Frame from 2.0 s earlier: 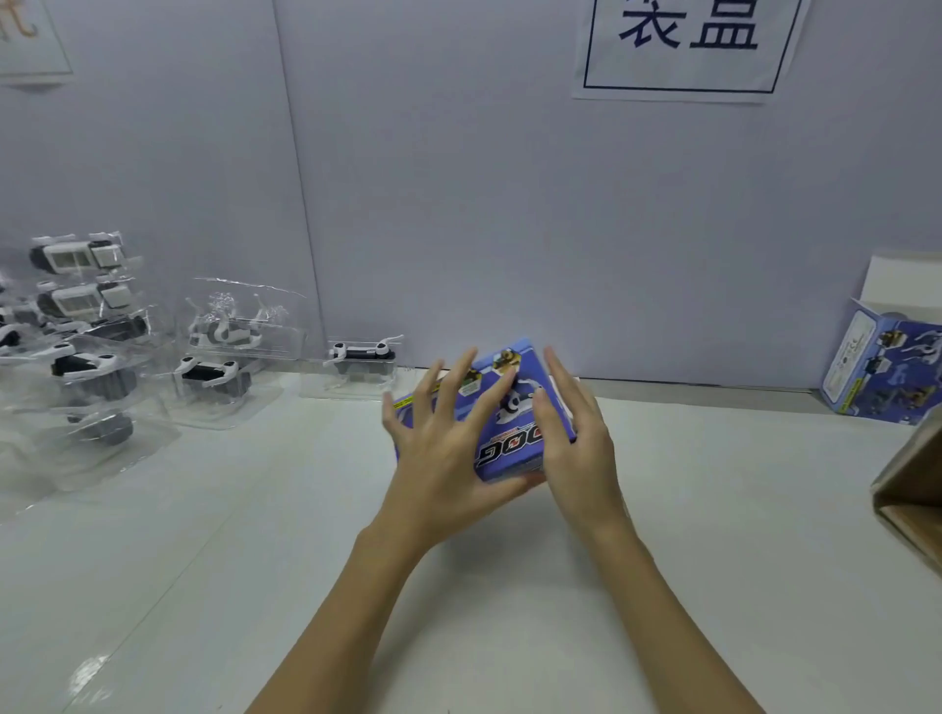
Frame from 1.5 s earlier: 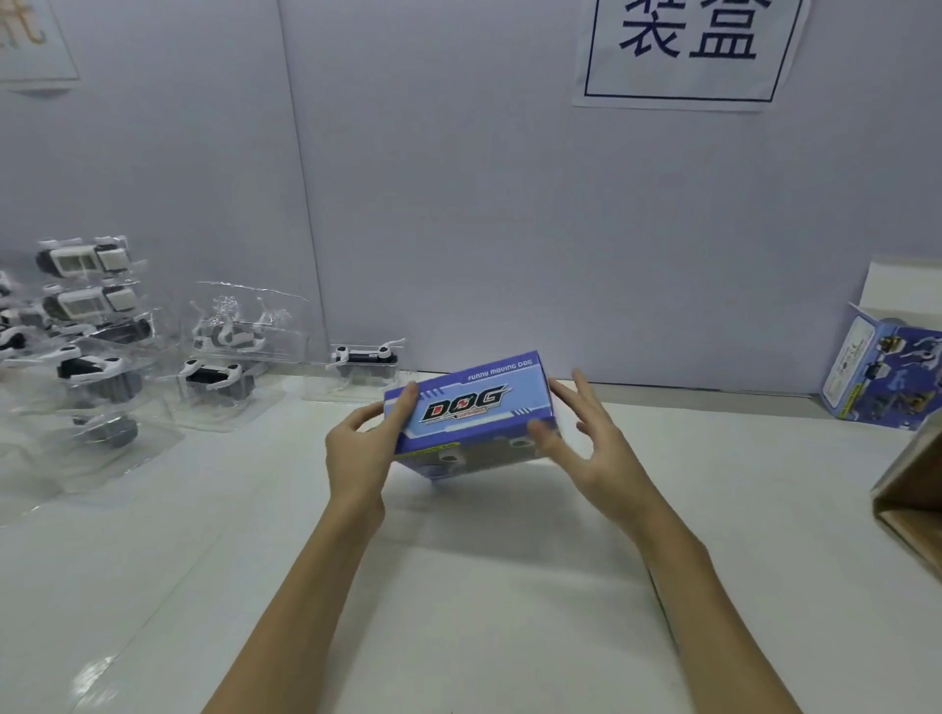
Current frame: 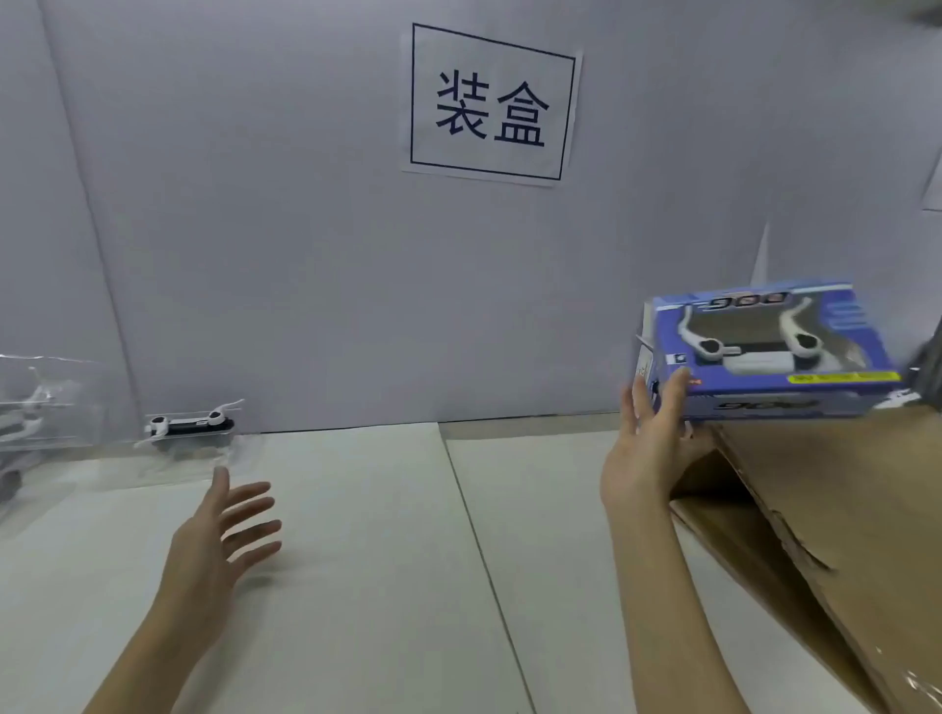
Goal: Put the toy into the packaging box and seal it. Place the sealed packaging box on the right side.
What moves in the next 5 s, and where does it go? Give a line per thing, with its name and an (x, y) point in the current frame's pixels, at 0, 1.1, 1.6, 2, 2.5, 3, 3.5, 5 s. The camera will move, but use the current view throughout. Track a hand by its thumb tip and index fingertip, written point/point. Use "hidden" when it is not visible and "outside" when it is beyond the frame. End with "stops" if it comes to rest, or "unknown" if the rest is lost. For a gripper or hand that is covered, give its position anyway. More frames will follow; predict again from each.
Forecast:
blue DOG window packaging box: hidden (614, 414) (363, 473) (354, 483) (357, 526) (362, 527) (361, 522) hidden
left hand: (224, 470)/(270, 488) (311, 504)/(322, 511) (369, 542)/(308, 446) (337, 492)/(241, 407) (334, 487)/(297, 413) (330, 460)/(278, 401) (308, 458)/(316, 440) unknown
right hand: (672, 374)/(686, 396) (540, 437)/(551, 427) (433, 429)/(413, 419) (422, 430)/(437, 390) (385, 459)/(387, 423) (401, 439)/(423, 386) (403, 448)/(404, 419) outside

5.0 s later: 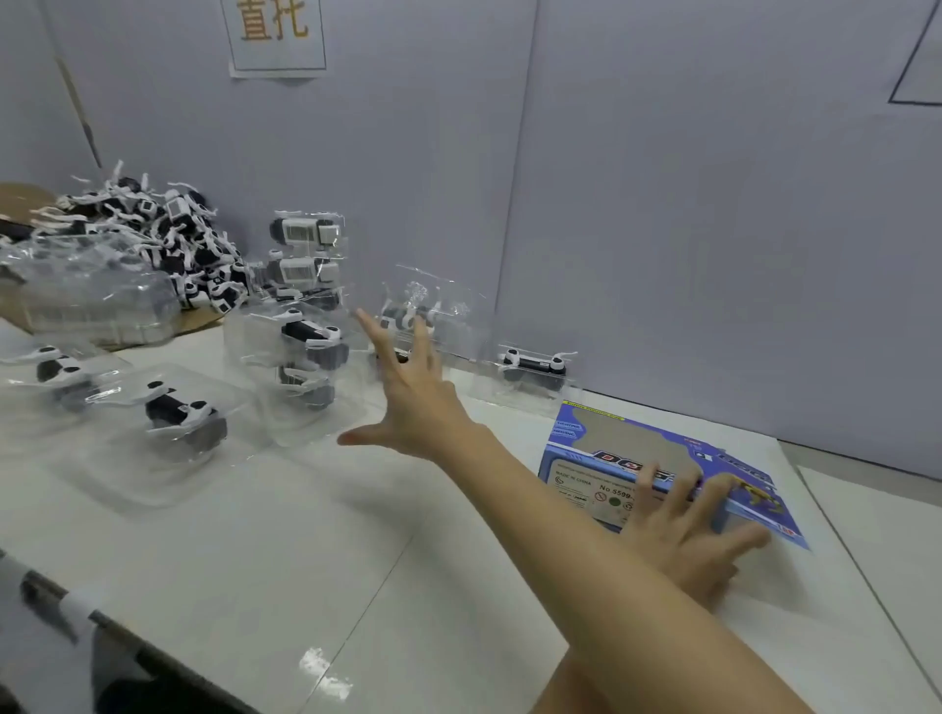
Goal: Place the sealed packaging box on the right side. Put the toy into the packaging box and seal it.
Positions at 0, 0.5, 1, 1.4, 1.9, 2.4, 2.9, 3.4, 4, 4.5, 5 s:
blue DOG window packaging box: hidden hidden (592, 437) (583, 423) (594, 428) (607, 435) (601, 435) (624, 438) (680, 457) (712, 471) (728, 480)
toy robot dog in clear plastic tray: (313, 343) (318, 333) (636, 344) (806, 455) (722, 500) (719, 493) (724, 498) (748, 523) (773, 566) (779, 569) (783, 575)
right hand: (338, 441)/(361, 315) (316, 362)/(350, 367) (643, 391)/(672, 396) (813, 514)/(843, 522) (771, 565)/(795, 555) (747, 541)/(777, 541) (733, 543)/(798, 478) (853, 484)/(825, 487) (814, 532)/(802, 524) (812, 531)/(807, 520) (835, 540)/(797, 506)

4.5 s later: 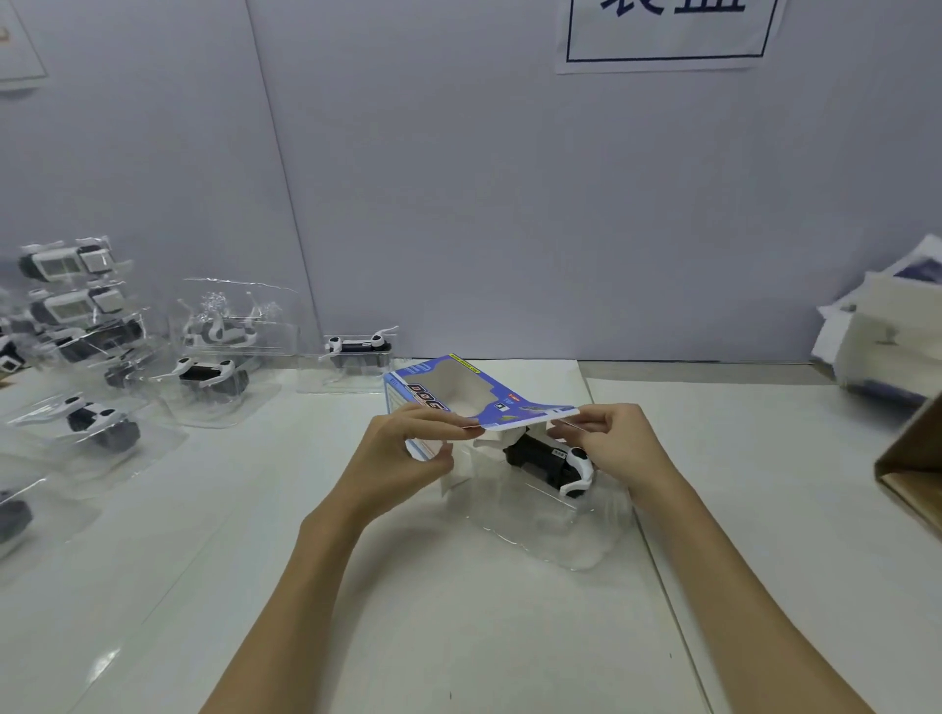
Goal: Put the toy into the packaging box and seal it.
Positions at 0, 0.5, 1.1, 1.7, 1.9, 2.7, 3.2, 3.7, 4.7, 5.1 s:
blue DOG window packaging box: (453, 403) (480, 406) (473, 408) (483, 411) (487, 398) (511, 434) (509, 453) (510, 454) (511, 447) (507, 442)
toy robot dog in clear plastic tray: (548, 467) (550, 470) (535, 465) (471, 390) (490, 416) (505, 375) (507, 379) (504, 378) hidden hidden
left hand: (449, 450)/(477, 426) (461, 477)/(472, 405) (448, 440)/(466, 403) (454, 450)/(466, 410) (458, 411)/(439, 374) (471, 375)/(437, 326) (488, 381)/(491, 378) (479, 376)/(493, 356) (467, 375)/(469, 358) (467, 373)/(452, 338)
right hand: (555, 429)/(551, 421) (569, 431)/(543, 413) (577, 420)/(556, 404) (556, 415)/(531, 412) (526, 414)/(525, 385) (533, 370)/(575, 321) (568, 353)/(537, 365) (568, 366)/(526, 358) (540, 373)/(551, 359) (543, 372)/(535, 346)

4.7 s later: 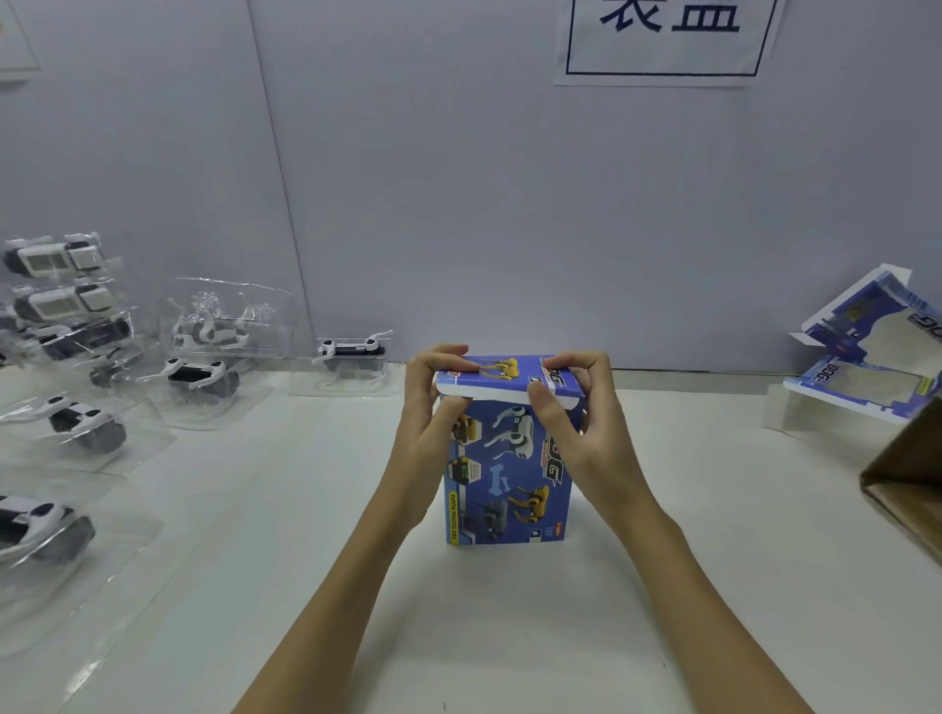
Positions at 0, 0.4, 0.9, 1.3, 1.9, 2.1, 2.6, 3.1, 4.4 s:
blue DOG window packaging box: (508, 453) (504, 449) (458, 414) (462, 427) stops
left hand: (465, 381)/(467, 364) (466, 379)/(451, 344) (514, 472)/(460, 346) (514, 485)/(486, 359) (513, 483)/(487, 360) (514, 481)/(487, 359) (527, 447)/(457, 339) (528, 450)/(493, 353) (521, 480)/(525, 396)
right hand: (538, 380)/(549, 367) (541, 380)/(533, 353) (534, 385)/(541, 399) (526, 396)/(529, 343) (526, 397)/(521, 346) (524, 397)/(518, 346) (542, 379)/(534, 341) (536, 391)/(525, 336) (538, 384)/(521, 340)

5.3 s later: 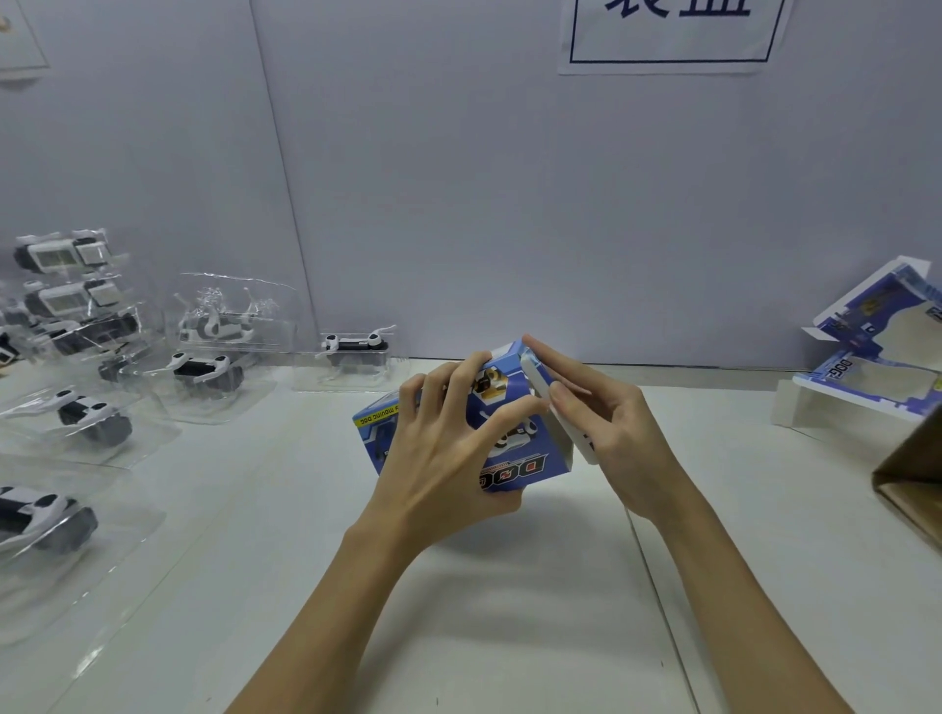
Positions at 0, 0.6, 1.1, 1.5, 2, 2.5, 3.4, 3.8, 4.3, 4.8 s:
blue DOG window packaging box: (468, 423) (460, 422) (458, 420) (449, 423) (443, 423) (445, 423) (490, 407) (498, 398) (491, 405) (468, 415)
toy robot dog in clear plastic tray: hidden hidden hidden hidden hidden hidden hidden (496, 394) (500, 397) (476, 401)
left hand: (522, 479)/(525, 390) (529, 471)/(531, 387) (523, 462)/(519, 369) (529, 439)/(490, 350) (523, 438)/(504, 366) (521, 431)/(475, 327) (462, 398)/(427, 382) (428, 365)/(449, 375) (457, 400)/(442, 367) (428, 389)/(421, 384)
right hand: (555, 383)/(533, 340) (538, 374)/(519, 323) (526, 386)/(515, 328) (531, 381)/(510, 332) (532, 381)/(506, 337) (494, 399)/(496, 332) (587, 364)/(560, 376) (555, 376)/(545, 400) (553, 389)/(540, 394) (541, 410)/(543, 444)

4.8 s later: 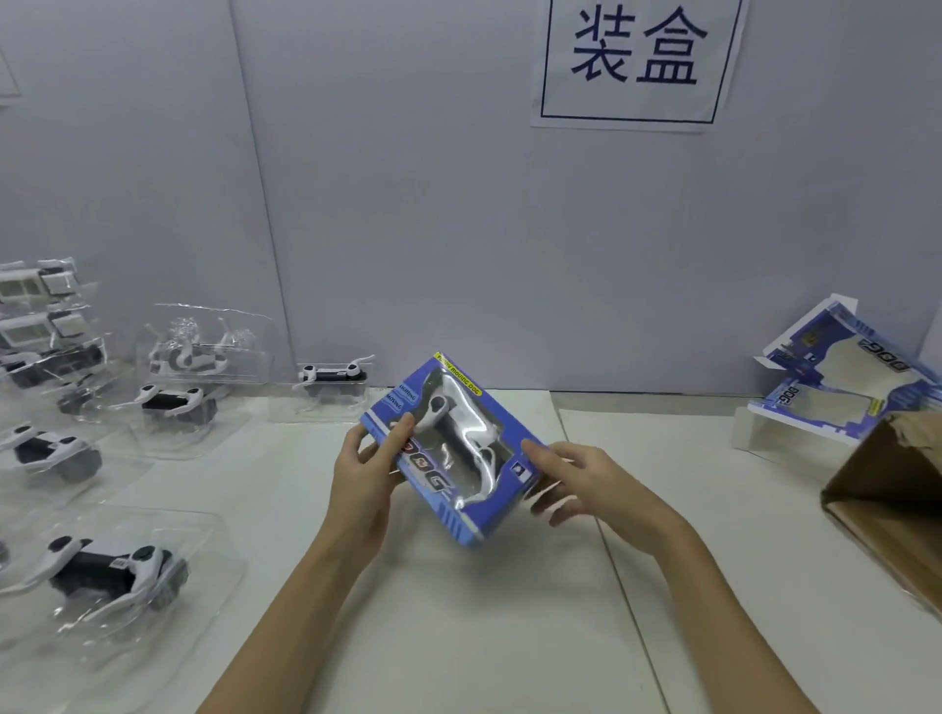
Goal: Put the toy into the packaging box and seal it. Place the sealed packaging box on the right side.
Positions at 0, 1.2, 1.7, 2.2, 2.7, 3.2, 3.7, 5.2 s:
blue DOG window packaging box: (817, 418) (801, 424) (501, 457) (500, 474) (501, 481) (499, 482) (487, 478) (418, 436)
left hand: (413, 423)/(404, 416) (412, 428)/(445, 460) (490, 491)/(447, 388) (481, 436)/(424, 362) (481, 416)/(457, 391) (487, 435)/(424, 383) (477, 432)/(428, 376) (447, 488)/(478, 453)
right hand: (522, 442)/(523, 474) (711, 449)/(723, 417) (586, 407)/(559, 388) (538, 415)/(561, 351) (543, 401)/(545, 373) (550, 419)/(566, 384) (541, 430)/(538, 383) (456, 479)/(448, 473)

